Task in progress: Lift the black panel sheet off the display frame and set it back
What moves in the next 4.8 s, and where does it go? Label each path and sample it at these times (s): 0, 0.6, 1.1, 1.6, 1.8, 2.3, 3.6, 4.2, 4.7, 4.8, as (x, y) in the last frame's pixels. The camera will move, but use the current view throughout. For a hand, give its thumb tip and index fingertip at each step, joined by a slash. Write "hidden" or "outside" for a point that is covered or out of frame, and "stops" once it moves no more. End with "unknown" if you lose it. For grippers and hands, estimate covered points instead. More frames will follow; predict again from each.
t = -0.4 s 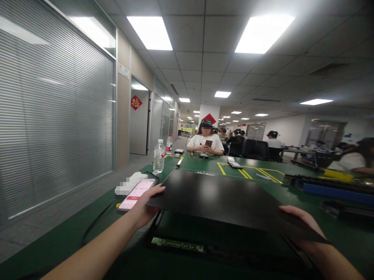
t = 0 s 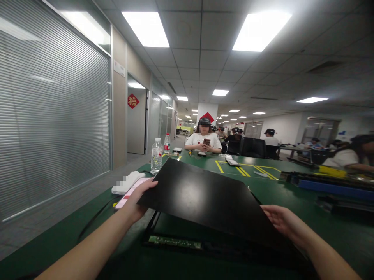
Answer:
black panel sheet: (207, 198) (210, 202) (211, 204) (210, 204) (210, 204) (211, 204) (212, 208) (213, 212) stops
left hand: (159, 183)/(161, 180) (170, 189)/(173, 184) (172, 192)/(176, 189) (169, 198)/(174, 188) (170, 196)/(171, 186) (173, 197)/(174, 188) (171, 201)/(169, 194) (168, 210)/(168, 205) stops
right hand: (263, 209)/(260, 209) (271, 205)/(269, 206) (271, 206)/(269, 208) (271, 207)/(269, 210) (271, 207)/(269, 210) (271, 209)/(270, 212) (272, 207)/(272, 208) (273, 211)/(271, 210) stops

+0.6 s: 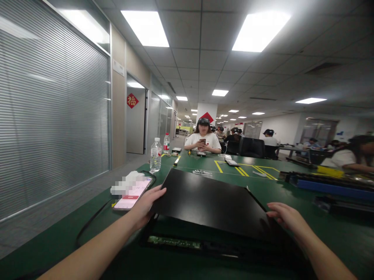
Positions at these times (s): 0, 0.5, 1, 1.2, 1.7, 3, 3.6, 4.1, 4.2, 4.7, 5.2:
black panel sheet: (209, 202) (210, 204) (209, 204) (209, 203) (210, 204) (211, 208) (212, 212) stops
left hand: (169, 189)/(172, 184) (171, 192)/(175, 189) (168, 198)/(173, 188) (169, 196)/(171, 186) (172, 197)/(173, 187) (170, 201)/(168, 194) (167, 210)/(167, 205) (166, 211)/(166, 206) (166, 211)/(166, 206) (166, 220)/(171, 202) (162, 237)/(174, 212)
right hand: (270, 205)/(267, 206) (269, 205)/(267, 207) (270, 207)/(268, 209) (269, 207)/(268, 210) (270, 209)/(268, 211) (270, 206)/(270, 208) (272, 211)/(270, 210) (272, 211)/(270, 211) (272, 212)/(270, 211) stops

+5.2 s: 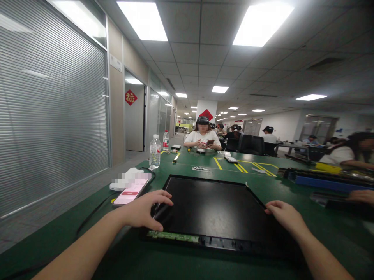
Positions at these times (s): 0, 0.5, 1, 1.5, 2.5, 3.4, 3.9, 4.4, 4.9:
black panel sheet: (212, 208) (211, 208) (211, 208) (210, 208) (210, 208) (210, 206) (208, 201) stops
black display frame with green circuit strip: (202, 240) (202, 240) (201, 240) (201, 241) (201, 240) (202, 238) (205, 233) (202, 234) (200, 238)
left hand: (160, 230)/(173, 206) (160, 229)/(172, 208) (161, 200)/(166, 197) (156, 202)/(167, 197) (158, 200)/(159, 195) (158, 199)/(163, 190) (161, 192)/(160, 183) (166, 189)/(162, 181) (161, 194)/(169, 184)

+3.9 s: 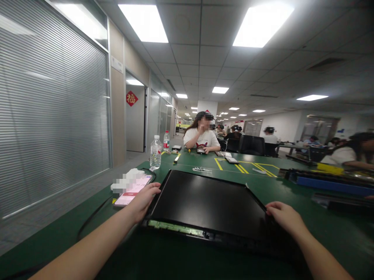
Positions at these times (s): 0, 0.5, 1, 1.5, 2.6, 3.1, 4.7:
black panel sheet: (209, 202) (208, 201) (209, 202) (209, 201) (211, 199) (213, 195) hidden
black display frame with green circuit strip: (206, 234) (203, 235) (201, 239) (201, 241) (199, 244) stops
left hand: (162, 193)/(161, 184) (167, 189)/(163, 182) (162, 195)/(170, 185) (169, 191)/(171, 182) (167, 188)/(170, 177) (162, 184)/(165, 176) (169, 205)/(172, 198)
right hand: (270, 209)/(266, 209) (269, 209)/(264, 210) (269, 210)/(264, 209) (269, 209)/(264, 209) (266, 207)/(264, 209) (268, 202)/(266, 201) unknown

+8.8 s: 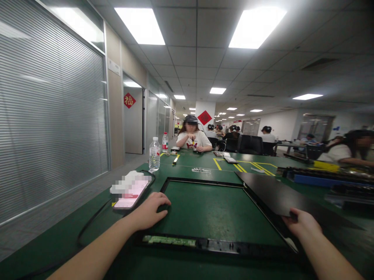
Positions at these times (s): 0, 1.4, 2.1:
black panel sheet: (285, 198) (234, 181) (218, 183)
left hand: (168, 211)/(172, 207) (166, 185)/(167, 181) (166, 194)/(164, 185)
right hand: (287, 209)/(295, 208) (281, 196)/(278, 190) (263, 194)/(259, 188)

